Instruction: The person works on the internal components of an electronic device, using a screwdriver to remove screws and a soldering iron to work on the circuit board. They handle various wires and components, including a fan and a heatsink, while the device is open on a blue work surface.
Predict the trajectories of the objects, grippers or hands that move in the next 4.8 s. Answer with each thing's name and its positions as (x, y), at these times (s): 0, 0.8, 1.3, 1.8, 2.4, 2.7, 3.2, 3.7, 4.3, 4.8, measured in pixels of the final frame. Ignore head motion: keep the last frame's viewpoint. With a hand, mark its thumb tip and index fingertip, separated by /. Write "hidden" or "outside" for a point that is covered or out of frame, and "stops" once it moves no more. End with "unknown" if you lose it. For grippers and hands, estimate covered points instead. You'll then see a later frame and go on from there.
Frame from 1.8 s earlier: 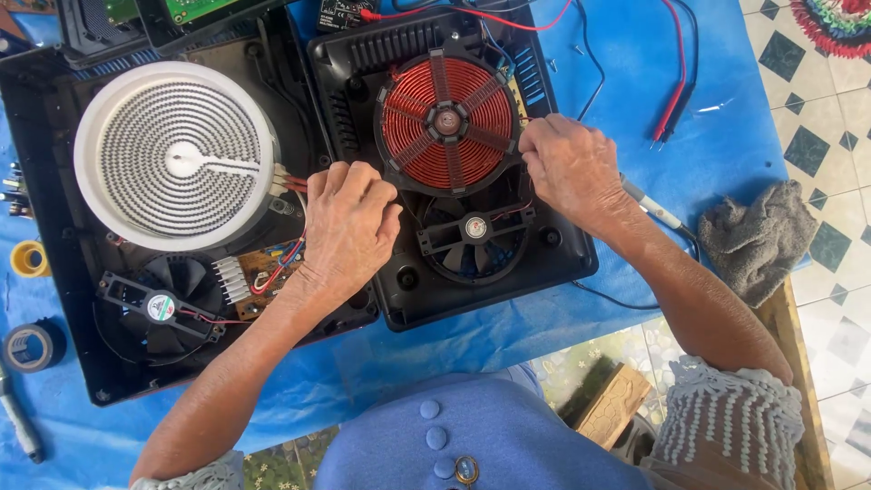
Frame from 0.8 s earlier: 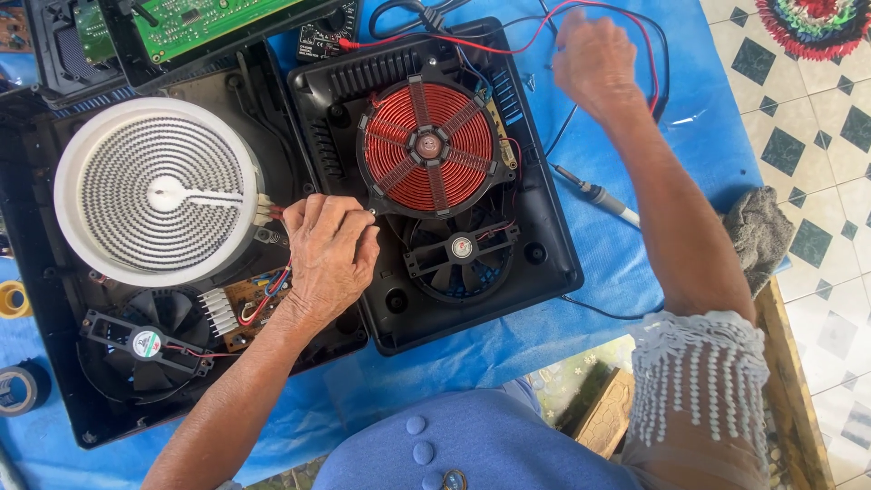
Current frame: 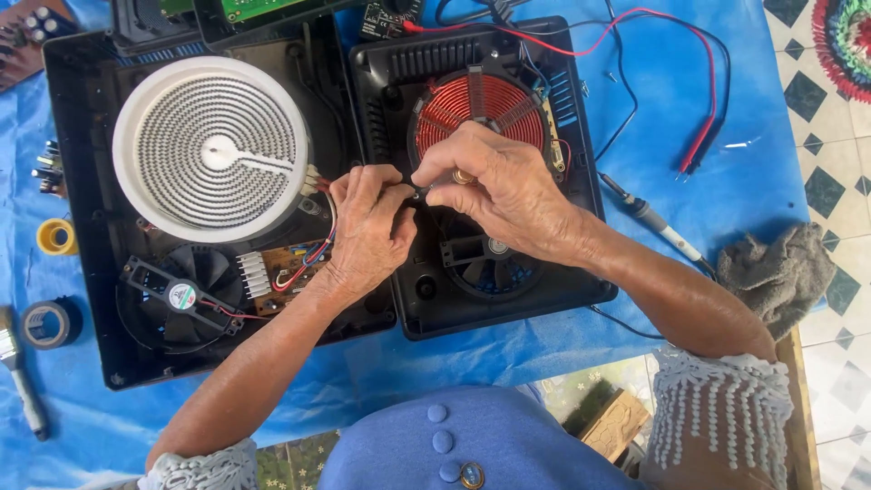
metal screwdriver with brass end cap: (449, 182) (440, 175) (437, 172) (431, 174) (422, 176) (403, 181) (374, 198) (395, 185) (418, 170) (423, 161)
left hand: (405, 207)/(408, 192) (412, 209)/(411, 200) (408, 207)/(410, 198) (420, 204)/(416, 200) (426, 185)/(422, 183) (426, 181)/(411, 179) (419, 178)/(403, 188) (418, 185)/(414, 187) (428, 183)/(415, 185) (430, 184)/(430, 181)
right hand: (424, 198)/(423, 176) (414, 183)/(410, 171) (409, 174)/(411, 162) (397, 174)/(428, 179) (396, 184)/(414, 160) (388, 183)/(403, 173) (373, 157)/(400, 208) (402, 205)/(402, 201) (391, 187)/(438, 164) (407, 169)/(445, 160)

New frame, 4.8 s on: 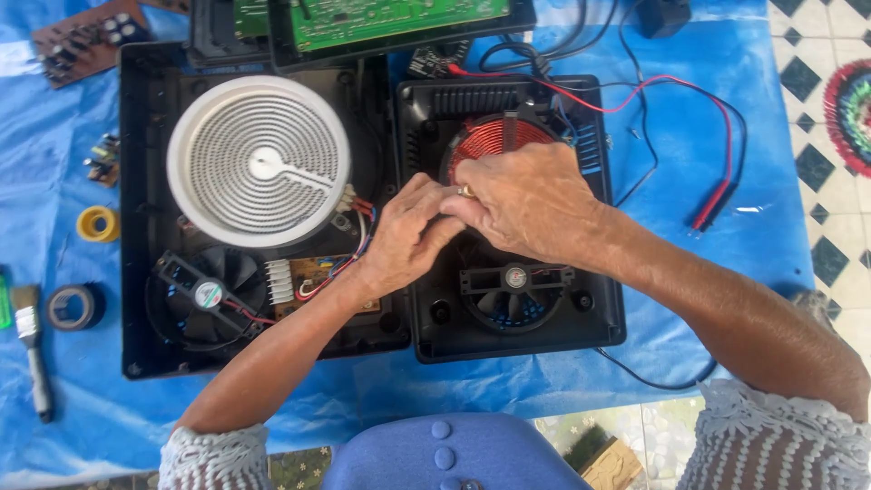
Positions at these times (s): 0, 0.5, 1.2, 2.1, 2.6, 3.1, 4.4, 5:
left hand: (466, 214)/(466, 210) (470, 203)/(453, 214) (465, 216)/(448, 222) (449, 216)/(432, 219) (454, 215)/(435, 213) (457, 223)/(447, 223) (446, 227)/(429, 225) (440, 211)/(428, 220)
right hand: (448, 198)/(482, 193) (435, 214)/(490, 197) (434, 220)/(439, 206) (425, 215)/(434, 214) (434, 217)/(453, 198) (442, 250)/(432, 199) (432, 214)/(453, 203) (457, 217)/(457, 235)

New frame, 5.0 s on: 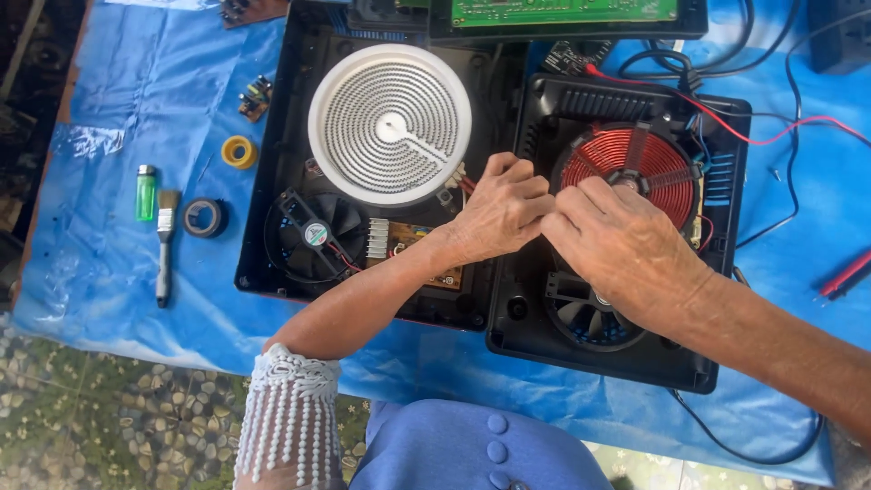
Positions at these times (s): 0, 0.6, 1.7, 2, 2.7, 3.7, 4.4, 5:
metal screwdriver with brass end cap: hidden (619, 223) hidden hidden (767, 128) (707, 108) (709, 116) (700, 114)
left hand: (553, 205)/(537, 211) (547, 208)/(552, 205) (661, 190)/(678, 187) (614, 180)/(625, 178) (624, 128)/(640, 132) (650, 116)/(669, 123) (647, 116)/(676, 116) (647, 116)/(675, 115)
right hand: (577, 212)/(573, 230) (634, 206)/(656, 221) (827, 190)/(842, 212) (776, 194)/(793, 177) (762, 119)/(790, 119) (717, 109)/(744, 111) (723, 100)/(756, 110) (726, 104)/(749, 112)

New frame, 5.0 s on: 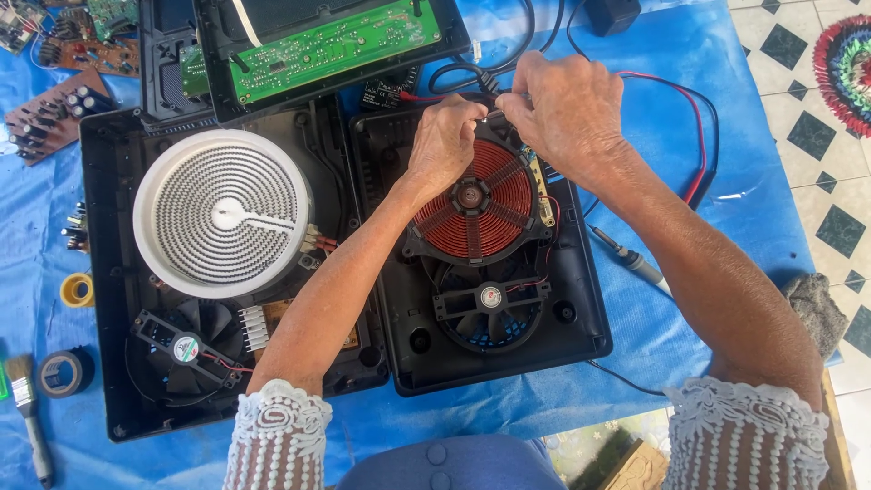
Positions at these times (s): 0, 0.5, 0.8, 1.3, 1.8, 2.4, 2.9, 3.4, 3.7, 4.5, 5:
metal screwdriver with brass end cap: (495, 110) (488, 104) hidden hidden hidden hidden hidden hidden (507, 55) (508, 78) (513, 76)
left hand: (462, 122)/(485, 113) (496, 113)/(489, 111) (496, 97)/(497, 96) (510, 86)/(503, 92) (504, 75)/(492, 92) (495, 95)/(493, 98) (481, 104)/(487, 107) (499, 92)/(499, 102) (506, 94)/(490, 104) (510, 96)/(489, 98) (512, 93)/(495, 104)
right hand: (511, 96)/(532, 97) (473, 59)/(517, 69) (462, 58)/(512, 67) (521, 19)/(524, 62) (516, 3)/(510, 18) (447, 17)/(478, 67) (500, 7)/(499, 53) (494, 34)/(501, 32) (485, 41)/(532, 46) (498, 42)/(559, 62) (515, 58)/(537, 48)

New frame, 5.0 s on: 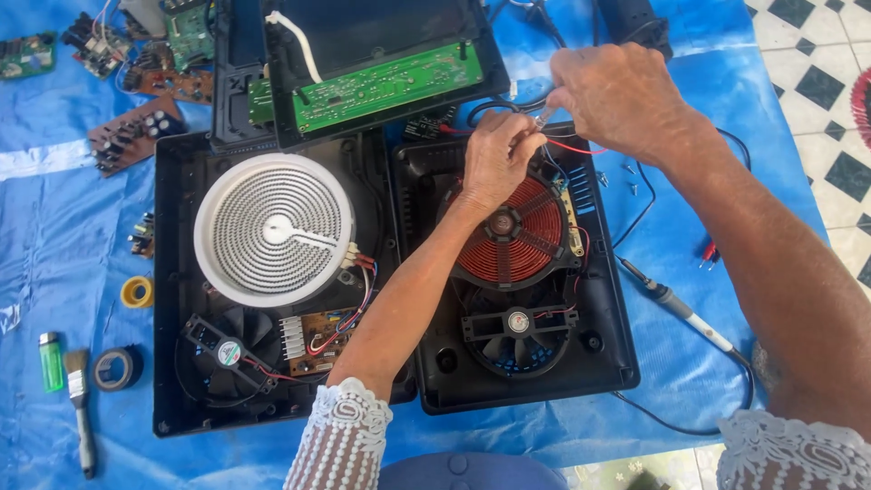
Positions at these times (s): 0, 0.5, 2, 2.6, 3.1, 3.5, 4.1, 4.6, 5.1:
left hand: (544, 132)/(527, 140) (540, 133)/(538, 138) (534, 138)/(513, 155) (516, 142)/(527, 153) (509, 146)/(530, 147) (509, 145)/(523, 148) (520, 152)/(528, 152) (528, 147)/(515, 152) (525, 148)/(514, 152)
right hand: (548, 100)/(569, 92) (528, 102)/(547, 82) (519, 114)/(532, 82) (535, 131)/(531, 82) (550, 127)/(539, 86) (548, 129)/(564, 119) (553, 117)/(552, 96) (537, 113)/(563, 96) (540, 101)/(536, 100)

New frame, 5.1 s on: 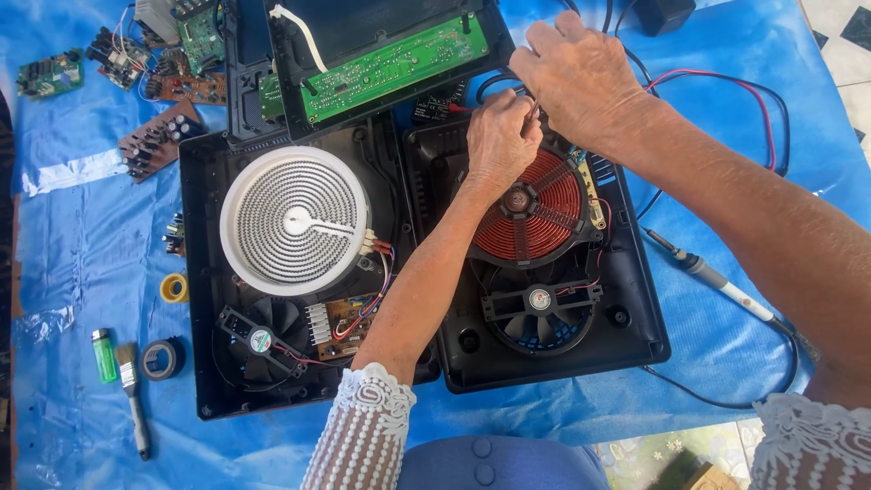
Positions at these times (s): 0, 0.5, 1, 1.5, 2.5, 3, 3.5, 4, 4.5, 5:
metal screwdriver with brass end cap: hidden hidden (745, 190) (748, 219) (654, 303) (623, 291) (630, 285) (630, 285) (628, 284) (634, 278)
left hand: (533, 120)/(522, 125) (540, 113)/(516, 125) (629, 139)/(629, 151) (656, 155)/(653, 135) (443, 306)/(437, 277) (446, 280)/(442, 247) (454, 275)/(454, 258) (453, 275)/(454, 259) (486, 275)/(492, 212) (484, 243)/(489, 228)
right hand: (544, 68)/(539, 67) (597, 51)/(607, 63) (771, 183)/(775, 184) (776, 224)/(771, 227) (674, 315)/(682, 310) (634, 293)/(634, 284) (649, 292)/(646, 284) (650, 296)/(649, 286) (646, 292)/(648, 284) (655, 290)/(658, 286)

